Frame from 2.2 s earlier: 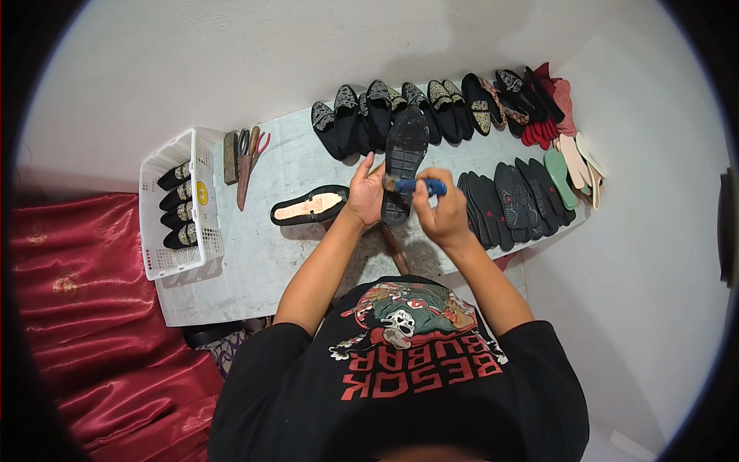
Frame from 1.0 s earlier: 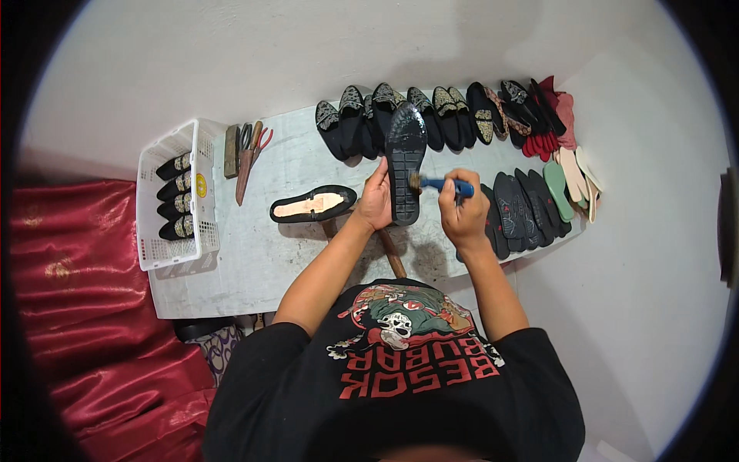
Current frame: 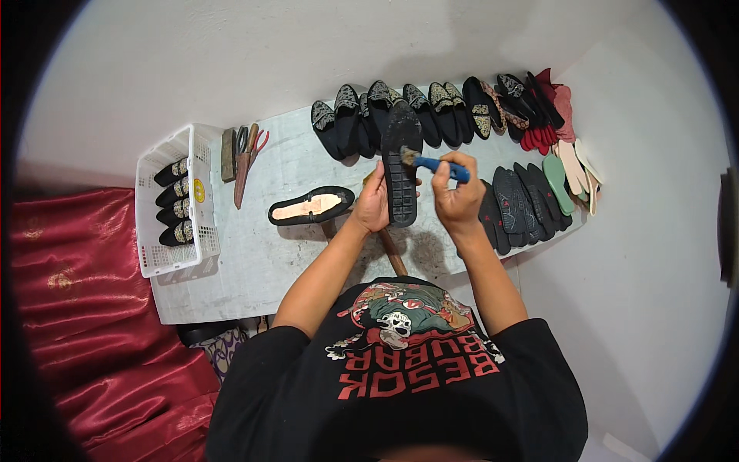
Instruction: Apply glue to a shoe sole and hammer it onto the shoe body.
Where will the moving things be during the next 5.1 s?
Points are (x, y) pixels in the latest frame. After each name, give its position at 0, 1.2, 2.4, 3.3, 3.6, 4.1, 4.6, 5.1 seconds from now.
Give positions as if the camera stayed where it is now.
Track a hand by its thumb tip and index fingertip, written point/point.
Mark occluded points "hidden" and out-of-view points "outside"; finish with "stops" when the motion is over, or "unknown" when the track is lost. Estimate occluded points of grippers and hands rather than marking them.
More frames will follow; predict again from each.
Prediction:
black rubber shoe sole: (402, 162) (393, 150) (385, 142) (384, 148) (383, 149) (393, 154) (400, 157) (404, 154)
blue-handled glue brush: (435, 165) (433, 191) (419, 204) (448, 192) (438, 203) (449, 193) (452, 176) (459, 166)
left hand: (379, 161)/(411, 164) (370, 144)/(402, 148) (361, 139)/(397, 144) (358, 142)/(395, 148) (357, 143)/(395, 149) (363, 144)/(402, 155) (374, 150)/(409, 160) (378, 147)/(412, 159)
right hand: (439, 164)/(446, 159) (434, 193)/(440, 187) (424, 204)/(432, 194) (451, 189)/(458, 185) (441, 200)/(446, 196) (448, 194)/(455, 188) (453, 179)/(461, 171) (460, 171)/(470, 164)

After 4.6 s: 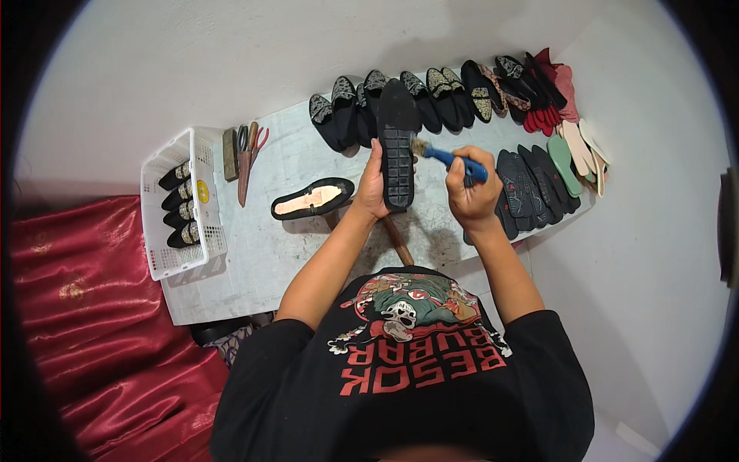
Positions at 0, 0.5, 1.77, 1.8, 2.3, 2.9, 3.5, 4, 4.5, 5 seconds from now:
black rubber shoe sole: (397, 144) (401, 141) (345, 137) (340, 138) (312, 157) (301, 161) (343, 156) (319, 188) (321, 197) (317, 199)
blue-handled glue brush: (448, 159) (455, 148) (455, 155) (450, 152) (398, 166) (403, 162) stops
left hand: (371, 138)/(407, 147) (374, 135)/(410, 145) (319, 136)/(357, 124) (312, 136)/(349, 121) (285, 158)/(321, 139) (276, 166)/(312, 154) (314, 166)/(326, 152) (297, 212)/(300, 175) (308, 219)/(301, 181) (299, 221)/(291, 184)
right hand: (450, 162)/(458, 154) (456, 154)/(467, 146) (457, 155)/(459, 152) (457, 147)/(458, 147) (399, 164)/(402, 163) (430, 143)/(442, 135) (362, 152)/(360, 164) (344, 195)/(337, 169) (345, 201)/(337, 175) (348, 202)/(339, 177)

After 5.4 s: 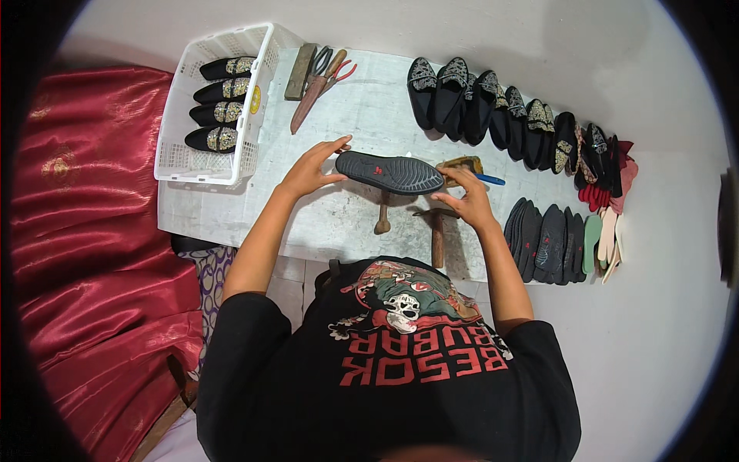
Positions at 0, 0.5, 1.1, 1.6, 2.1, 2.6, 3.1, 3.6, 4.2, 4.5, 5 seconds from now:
wooden-handled hammer: (438, 234) (438, 234) (438, 234) (438, 234) (438, 234) (432, 225) (439, 231) (432, 253) (412, 243) (391, 228) (399, 227)
black loafer shoe body: hidden hidden hidden hidden hidden (449, 207) (410, 196) (374, 174) stops
left hand: (345, 180)/(351, 136) (341, 178)/(349, 140) (399, 171)/(406, 149) (357, 158)/(349, 157) (323, 150)/(326, 140) (384, 185)/(392, 170) (389, 176)/(428, 162) (395, 183)/(433, 171) stops
right hand: (435, 198)/(441, 170) (433, 194)/(441, 171) (403, 184)/(407, 148) (405, 183)/(407, 151) (451, 202)/(463, 180) (427, 239)/(440, 228) (439, 247)/(448, 241) (417, 259)/(420, 264) (397, 239)/(407, 242) (385, 237)/(397, 239) (389, 235)/(402, 237)

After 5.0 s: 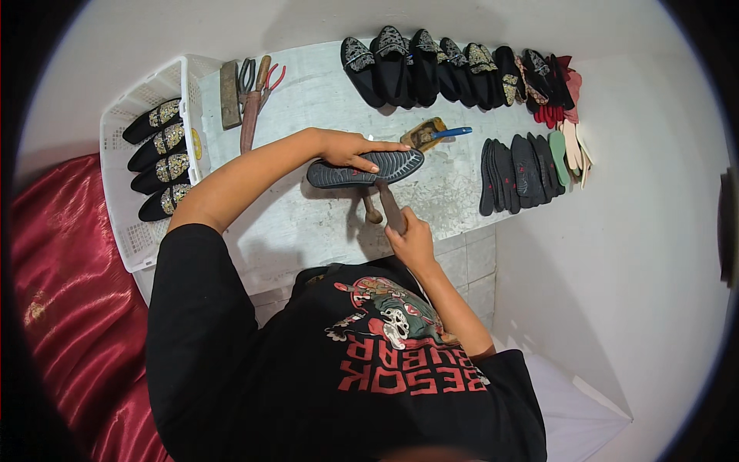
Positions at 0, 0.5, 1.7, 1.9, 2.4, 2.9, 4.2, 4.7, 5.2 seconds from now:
wooden-handled hammer: (394, 214) (412, 208) (399, 209) (407, 208) (425, 202) (432, 190) (439, 161) (427, 158) (424, 155)
black loafer shoe body: (365, 179) (366, 178) (364, 180) (365, 179) (364, 179) (364, 178) (370, 161) (371, 156) (369, 155)
left hand: (377, 174)/(408, 147) (378, 174)/(401, 143) (378, 173)/(404, 142) (379, 174)/(403, 145) (379, 175)/(403, 143) (377, 175)/(401, 145) (377, 172)/(355, 162) stops
right hand: (388, 225)/(400, 222) (402, 221)/(412, 220) (395, 222)/(405, 220) (400, 221)/(408, 219) (414, 214)/(415, 209) (422, 207)/(425, 207) (435, 186)/(440, 190) (422, 179)/(427, 177) (421, 178)/(429, 181)

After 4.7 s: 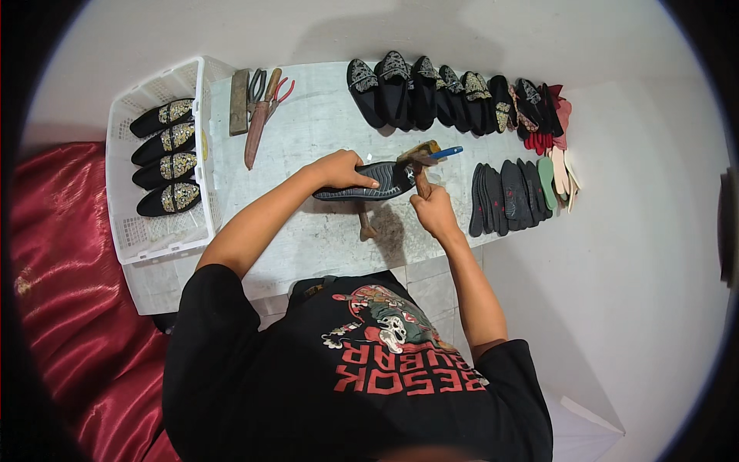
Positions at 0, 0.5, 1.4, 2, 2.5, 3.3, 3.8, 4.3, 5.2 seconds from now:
wooden-handled hammer: (423, 176) (420, 172) (409, 169) (389, 178) (378, 184) (393, 187) (413, 202) (423, 187) (429, 191)
black loafer shoe body: (369, 172) (367, 171) (365, 175) (363, 176) (357, 176) (363, 177) (363, 173) (360, 170) (364, 192)
left hand: (376, 188)/(354, 181) (372, 186)/(353, 180) (358, 188)/(340, 189) (358, 186)/(342, 189) (356, 188)/(340, 189) (357, 188)/(340, 187) (357, 188)/(338, 188) (356, 184)/(341, 186) (336, 178)/(339, 172)
right hand: (417, 195)/(421, 194) (416, 194)/(424, 198) (406, 193)/(409, 185) (388, 200)/(394, 193) (379, 204)/(386, 197) (391, 207)/(398, 198) (405, 220)/(411, 215) (419, 209)/(423, 204) (420, 213)/(423, 206)

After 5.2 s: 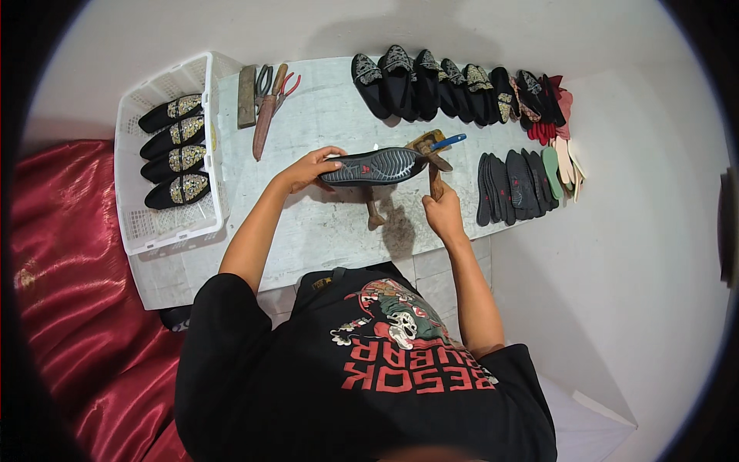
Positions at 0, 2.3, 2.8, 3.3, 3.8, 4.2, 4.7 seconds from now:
wooden-handled hammer: (435, 177) (349, 184) (351, 195) (372, 203) (395, 204) (413, 201) (421, 198)
left hand: (344, 166)/(346, 160) (316, 145)/(348, 160) (318, 146)/(349, 161) (328, 151)/(349, 161) (337, 157)/(349, 160) stops
right hand: (428, 198)/(430, 192) (346, 201)/(353, 191) (355, 214)/(361, 202) (374, 220)/(380, 209) (392, 220)/(400, 212) (409, 216)/(416, 211) (415, 218)/(419, 209)

